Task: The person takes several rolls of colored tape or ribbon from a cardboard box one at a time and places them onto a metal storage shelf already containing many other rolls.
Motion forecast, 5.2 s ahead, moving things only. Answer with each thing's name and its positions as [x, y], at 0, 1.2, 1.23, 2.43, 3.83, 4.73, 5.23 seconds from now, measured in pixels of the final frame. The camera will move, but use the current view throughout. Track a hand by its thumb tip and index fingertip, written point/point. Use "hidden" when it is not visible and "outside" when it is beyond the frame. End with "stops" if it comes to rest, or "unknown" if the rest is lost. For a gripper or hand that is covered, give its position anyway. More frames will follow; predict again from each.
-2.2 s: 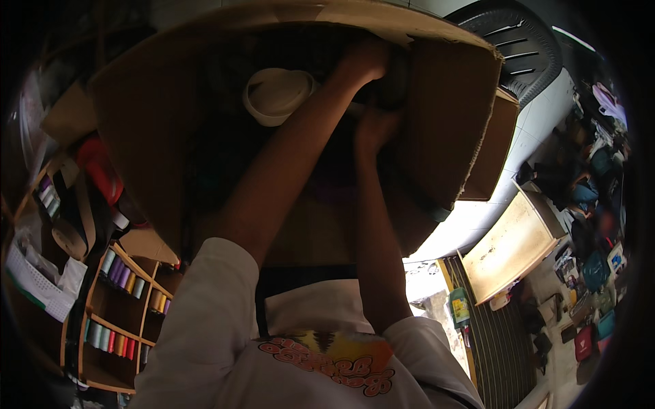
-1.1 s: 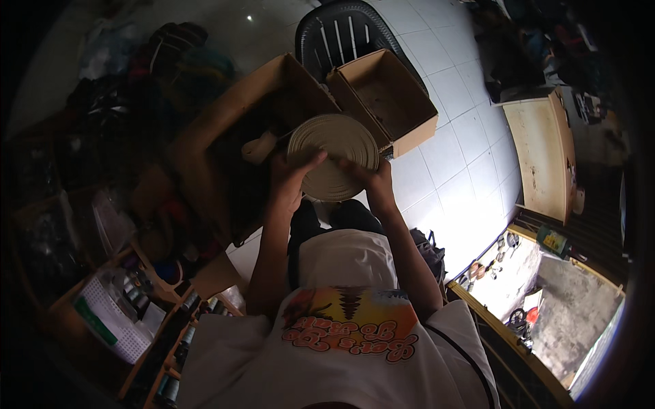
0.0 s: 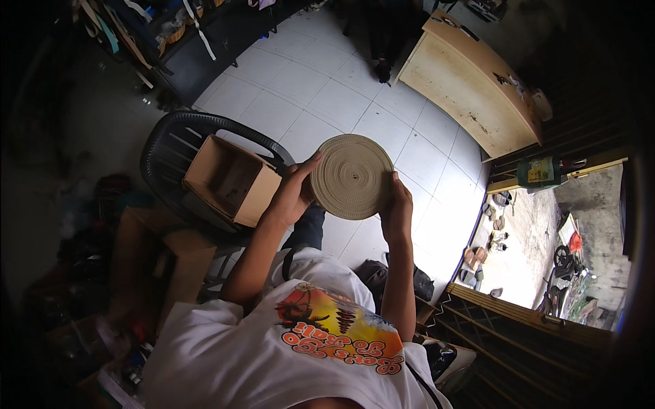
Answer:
khaki webbing roll: [353, 177] outside outside outside hidden hidden hidden
left hand: [318, 160]/[327, 158] outside outside outside unknown
right hand: [399, 172]/[379, 172] outside outside outside unknown

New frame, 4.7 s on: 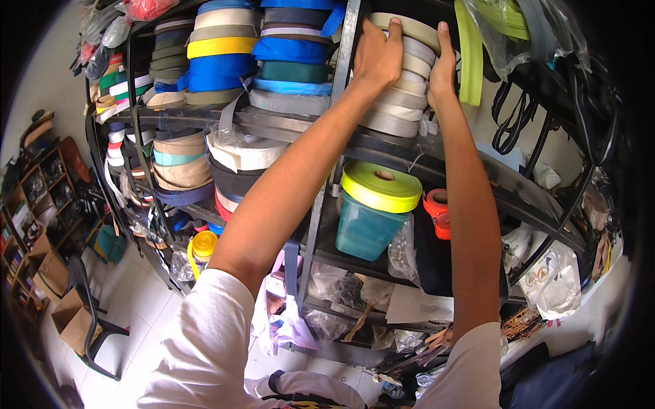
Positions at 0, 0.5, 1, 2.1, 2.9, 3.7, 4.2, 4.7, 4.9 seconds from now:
left hand: [398, 22]/[364, 23] [401, 94]/[362, 65] [228, 121]/[228, 96] unknown
right hand: [442, 27]/[435, 32] [413, 42]/[431, 57] [305, 87]/[373, 91] unknown

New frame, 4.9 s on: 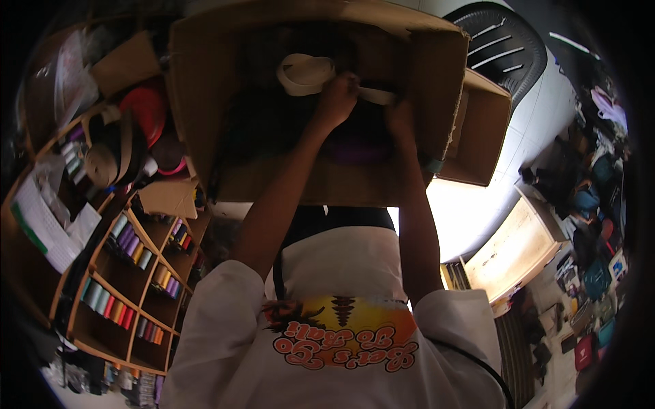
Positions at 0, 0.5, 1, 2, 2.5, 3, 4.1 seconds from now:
purple webbing roll: [356, 149] [356, 149] [356, 149] [353, 131] [374, 191] [441, 329] [481, 321]
left hand: [357, 89]/[357, 79] [375, 97]/[379, 86] [366, 95]/[370, 88] [351, 141]/[365, 112] [316, 167]/[313, 82] [415, 302]/[444, 243] [500, 307]/[498, 296]
right hand: [384, 100]/[396, 93] [382, 114]/[396, 112] [373, 133]/[377, 127] [368, 132]/[360, 110] [400, 220]/[436, 170] [471, 327]/[477, 281] [479, 323]/[476, 314]

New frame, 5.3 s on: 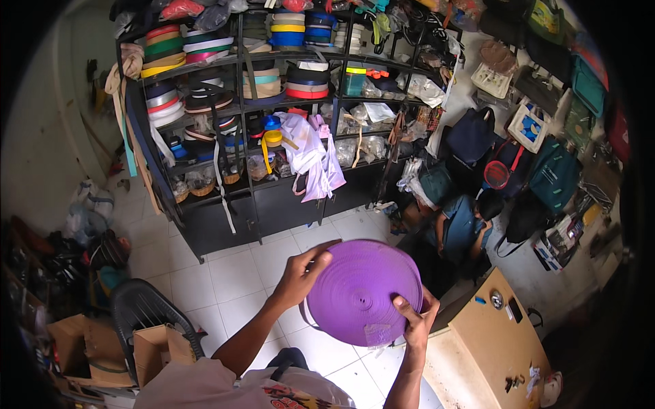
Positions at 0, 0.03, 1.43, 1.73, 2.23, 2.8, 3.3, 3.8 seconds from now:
purple webbing roll: [364, 293] [368, 278] [398, 77] [391, 58] [377, 52] [371, 55] [379, 54] hidden
left hand: [329, 256]/[335, 245] [326, 245]/[332, 234] [388, 69]/[380, 68] [391, 59]/[376, 52] [383, 54]/[365, 46] [377, 56]/[361, 48] [366, 85]/[362, 84] [327, 197]/[320, 198]
right hand: [399, 298]/[406, 285] [401, 285]/[408, 273] [415, 86]/[415, 86] [412, 63]/[406, 60] [394, 47]/[392, 48] [381, 45]/[381, 53] [386, 57]/[384, 57] [321, 186]/[320, 190]

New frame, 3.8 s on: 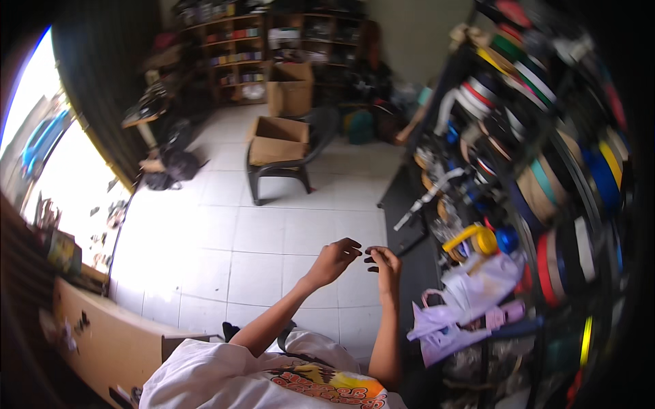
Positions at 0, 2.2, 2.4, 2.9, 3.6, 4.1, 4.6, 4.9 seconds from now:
cream webbing roll: hidden hidden [294, 93] [294, 93] [294, 93] [294, 100] [297, 74] [297, 57]
left hand: [353, 254]/[357, 248] [216, 73]/[218, 73] [234, 67]/[237, 67] [271, 63]/[275, 66] [288, 91]/[295, 90] [290, 103]/[295, 103] [294, 73]/[299, 75] [293, 58]/[300, 60]
right hand: [374, 253]/[369, 252] [235, 76]/[241, 76] [249, 69]/[255, 69] [269, 75]/[274, 79] [286, 96]/[286, 102] [290, 100]/[287, 105] [291, 75]/[299, 83] [293, 56]/[301, 59]

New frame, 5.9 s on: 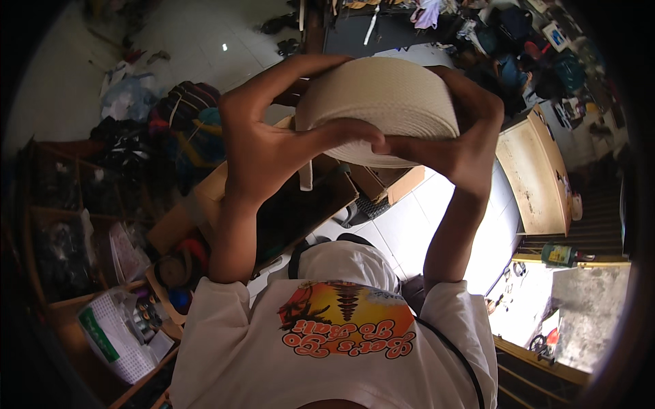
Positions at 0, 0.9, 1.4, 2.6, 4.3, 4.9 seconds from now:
cream webbing roll: [377, 112] [572, 228] [566, 226] [564, 131] [505, 12] outside
left hand: [367, 126]/[343, 61] [578, 211]/[576, 186] [575, 204]/[572, 198] [565, 121]/[560, 120] [500, 5]/[497, 4] outside
right hand: [384, 138]/[408, 77] [578, 232]/[572, 214] [573, 221]/[571, 212] [570, 130]/[563, 127] [509, 13]/[507, 12] outside

